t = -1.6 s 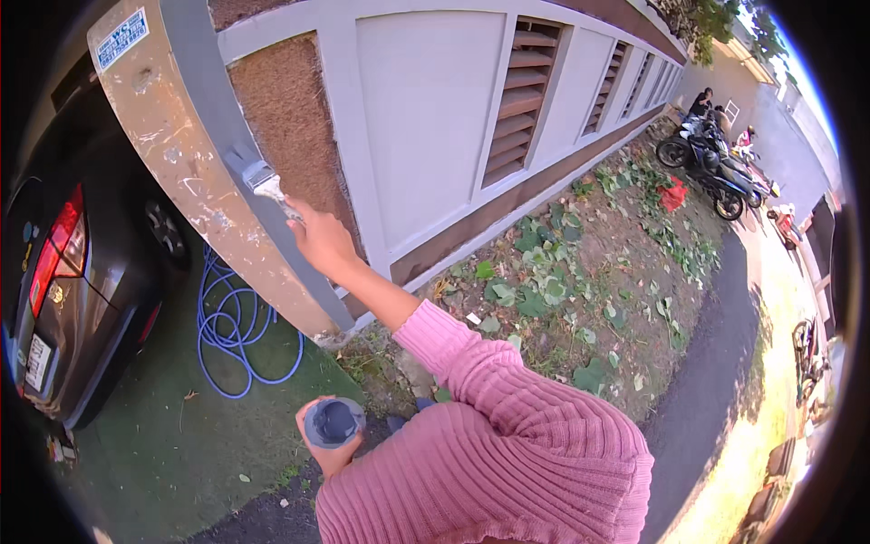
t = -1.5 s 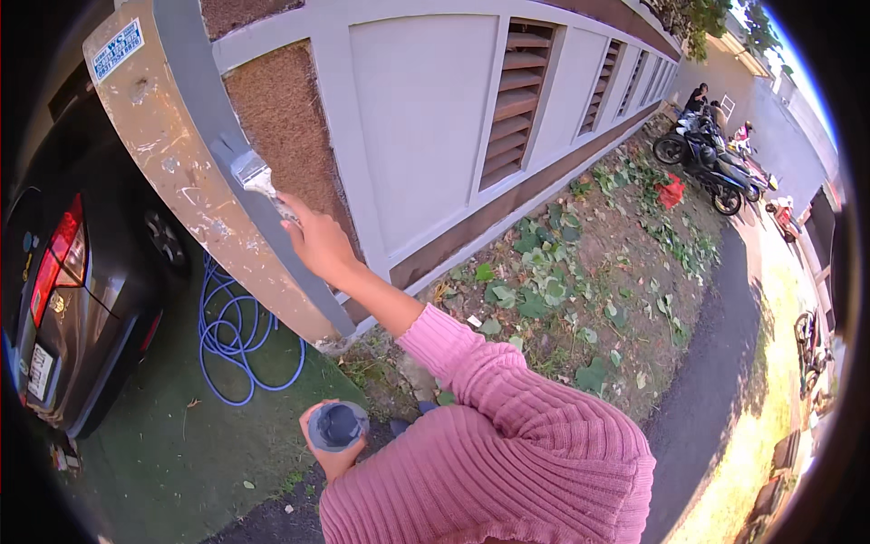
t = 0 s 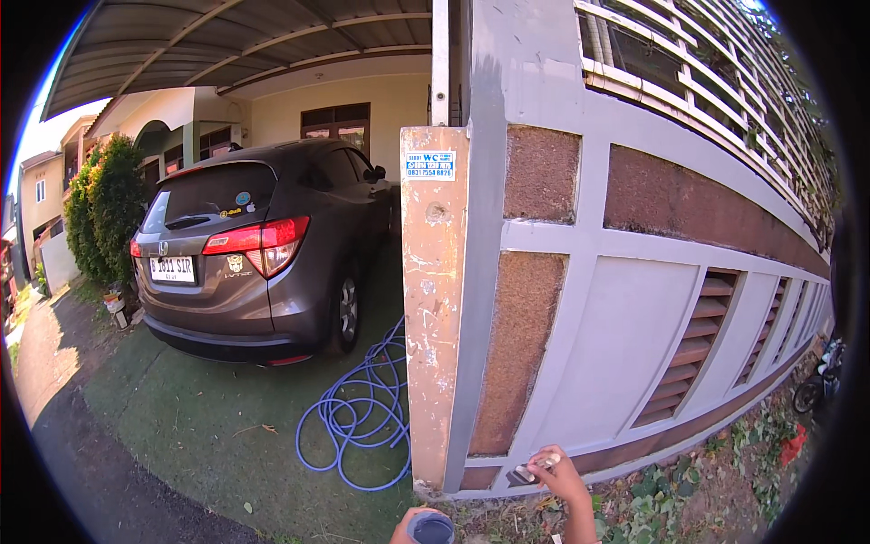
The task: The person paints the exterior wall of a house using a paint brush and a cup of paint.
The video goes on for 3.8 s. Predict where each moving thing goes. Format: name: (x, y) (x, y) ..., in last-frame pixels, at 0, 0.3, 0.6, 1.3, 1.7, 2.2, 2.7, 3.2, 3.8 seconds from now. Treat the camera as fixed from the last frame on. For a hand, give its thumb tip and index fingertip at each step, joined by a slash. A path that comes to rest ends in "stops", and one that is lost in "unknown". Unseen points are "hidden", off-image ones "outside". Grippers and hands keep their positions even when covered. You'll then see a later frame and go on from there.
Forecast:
paint brush with worn white handle: (533, 471) (530, 435) (522, 406) (565, 431) (570, 479) (512, 504) (507, 500) (513, 500) (524, 499)
cup of gray paint: (431, 529) (427, 525) (424, 521) (434, 505) (446, 496) (457, 504) (465, 509) (465, 512) (469, 516)
left hand: outside/(433, 513) (435, 498)/(425, 462) (443, 523)/(429, 489) (455, 526)/(436, 481) (468, 518)/(446, 468) (475, 528)/(457, 478) (483, 531)/(467, 482) (482, 535)/(465, 484) (482, 539)/(471, 488)
right hand: (536, 462)/(539, 464) (533, 452)/(529, 447) (534, 430)/(537, 425) (634, 435)/(632, 423) (678, 455)/(664, 437) (607, 513)/(599, 478) (563, 510)/(556, 483) (599, 505)/(591, 471) (611, 486)/(598, 460)

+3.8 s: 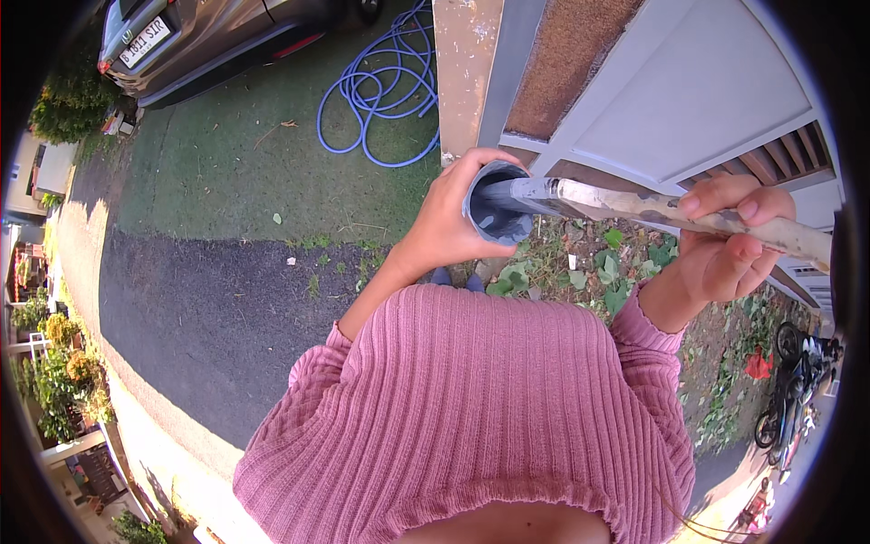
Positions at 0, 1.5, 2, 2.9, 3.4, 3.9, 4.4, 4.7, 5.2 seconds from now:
paint brush with worn white handle: (605, 203) (614, 227) (622, 201) (595, 217) (580, 229) (547, 263) (557, 263) (559, 257) (549, 236)
cup of gray paint: (502, 204) (504, 214) (500, 215) (497, 221) (483, 221) (465, 243) (470, 241) (467, 239) (466, 221)
left hand: (513, 246)/(510, 159) (516, 258)/(520, 178) (511, 256)/(512, 174) (502, 263)/(506, 185) (492, 262)/(494, 185) (481, 277)/(477, 214) (478, 273)/(480, 211) (482, 271)/(481, 212) (475, 253)/(479, 194)
right hand: (745, 268)/(740, 201) (763, 311)/(761, 254) (740, 189)/(727, 178) (743, 207)/(738, 195) (726, 229)/(724, 216) (640, 292)/(648, 266) (641, 322)/(645, 289) (628, 304)/(634, 284) (622, 260)/(627, 248)

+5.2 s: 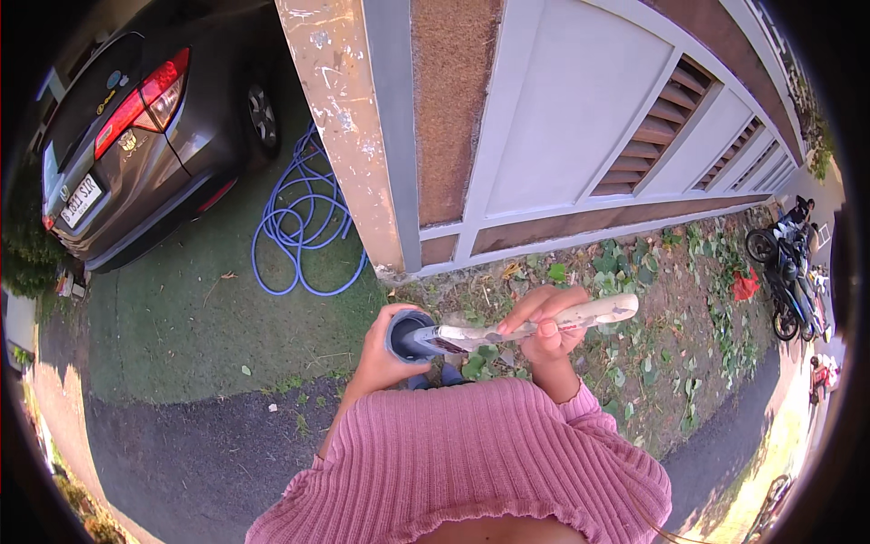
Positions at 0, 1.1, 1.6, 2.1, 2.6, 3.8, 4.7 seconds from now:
paint brush with worn white handle: (473, 336) (529, 219) (557, 186) (556, 169) (562, 146) (552, 132) (531, 130)
cup of gray paint: (412, 337) (426, 260) (459, 214) (468, 189) (474, 173) (477, 160) (437, 155)
left hand: (431, 360)/(415, 311) (445, 289)/(422, 227) (474, 242)/(456, 183) (486, 216)/(466, 162) (494, 197)/(469, 148) (496, 181)/(473, 138) (455, 178)/(432, 126)
right hand: (539, 327)/(541, 314) (614, 180)/(613, 175) (645, 155)/(645, 147) (633, 136)/(635, 131) (623, 117)/(620, 117) (607, 96)/(608, 98) (592, 94)/(586, 95)

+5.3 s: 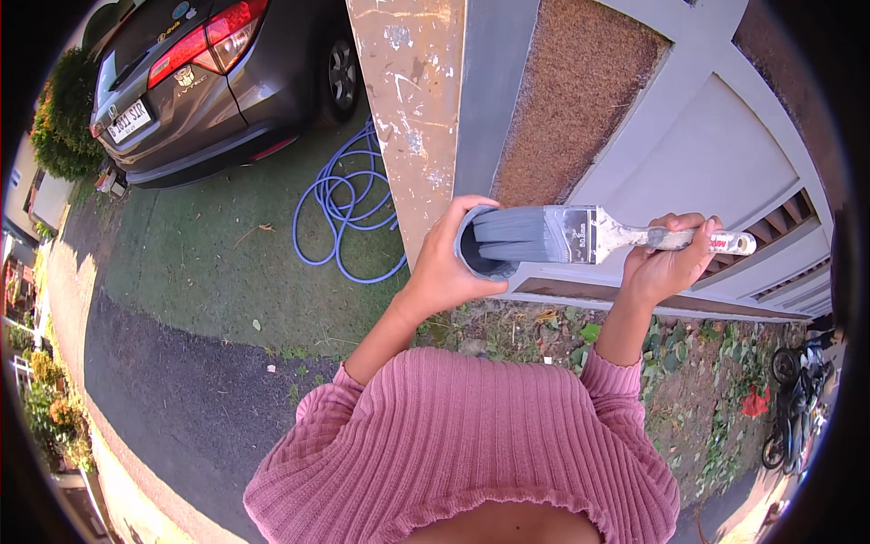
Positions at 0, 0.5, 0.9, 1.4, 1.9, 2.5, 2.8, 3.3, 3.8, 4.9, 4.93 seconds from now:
paint brush with worn white handle: (614, 235) (611, 231) (607, 231) (619, 245) (619, 245) (670, 123) (645, 28) (705, 62) (778, 152) (659, 19) (662, 21)
cup of gray paint: (488, 243) (483, 239) (485, 234) (490, 240) (495, 238) (467, 246) (458, 246) (469, 246) (496, 250) (448, 262) (448, 261)
left hand: (503, 279)/(490, 208) (502, 276)/(487, 203) (501, 270)/(489, 199) (501, 273)/(491, 202) (503, 271)/(495, 202) (490, 275)/(467, 219) (481, 271)/(455, 217) (490, 270)/(468, 216) (512, 277)/(499, 220) (469, 288)/(446, 233) (470, 289)/(447, 233)
right hand: (711, 223)/(704, 219) (707, 212)/(700, 207) (710, 214)/(702, 213) (728, 229)/(721, 229) (730, 242)/(726, 236) (746, 181)/(737, 181) (737, 91)/(742, 102) (769, 137)/(782, 158) (810, 229)/(814, 250) (735, 103)/(761, 122) (740, 106)/(764, 126)

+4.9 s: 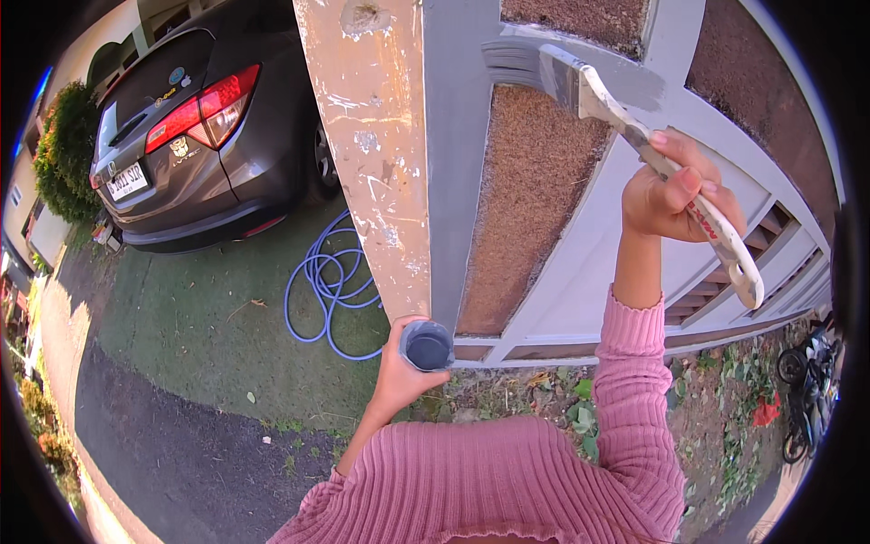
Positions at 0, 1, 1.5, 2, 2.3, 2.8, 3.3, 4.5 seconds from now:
paint brush with worn white handle: (602, 105) (578, 119) (659, 148) (643, 129) (632, 106) (627, 104) (710, 151) (721, 163)
cup of gray paint: (427, 347) (434, 356) (436, 360) (433, 362) (432, 363) (436, 363) (449, 363) (456, 367)
left hand: (448, 370)/(424, 321) (455, 379)/(433, 332) (454, 382)/(435, 337) (452, 386)/(433, 338) (453, 386)/(431, 338) (457, 387)/(435, 339) (467, 386)/(450, 338) (473, 389)/(458, 343)
right hand: (682, 178)/(712, 187) (662, 190)/(684, 204) (746, 258)/(749, 269) (735, 212)/(741, 229) (715, 159)/(724, 177) (706, 156)/(719, 172) (760, 206)/(761, 216) (764, 217)/(768, 226)

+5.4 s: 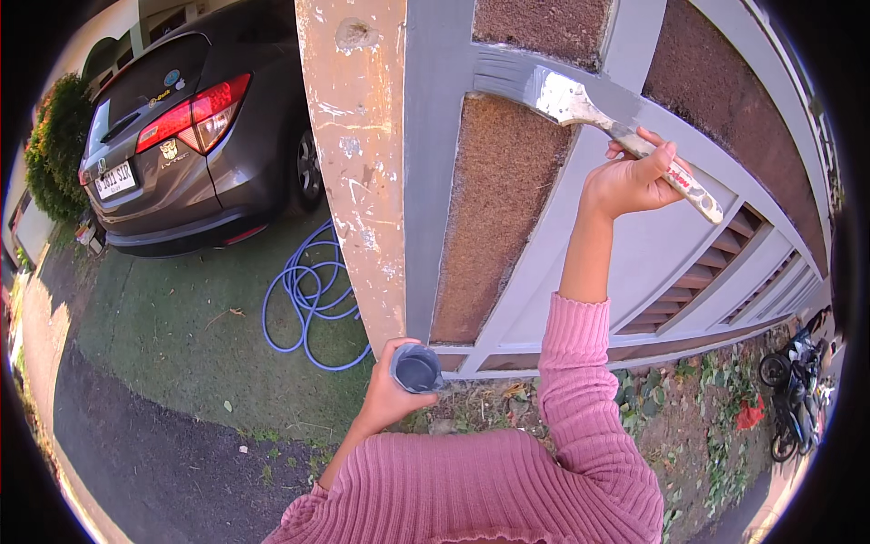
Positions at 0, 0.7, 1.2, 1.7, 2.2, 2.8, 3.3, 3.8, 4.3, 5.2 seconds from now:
paint brush with worn white handle: (585, 110) (607, 128) (608, 119) (548, 319) (528, 391) (539, 372) (566, 275) (523, 108) (639, 140) (730, 189)
cup of gray paint: (416, 370) (397, 374) (395, 374) (388, 374) (383, 377) (378, 381) (367, 382) (392, 365) (443, 341) (491, 332)
left hand: (435, 393)/(417, 346) (418, 397)/(397, 351) (416, 396)/(395, 350) (408, 395)/(388, 351) unknown
right hand: (670, 144)/(671, 157) (684, 168)/(680, 180) (685, 160)/(680, 172) (544, 323)/(549, 314) (572, 379)/(560, 388) (555, 349)/(552, 363) (604, 291)/(617, 299) (594, 155)/(611, 157) (690, 175)/(696, 184) (771, 236)/(765, 239)

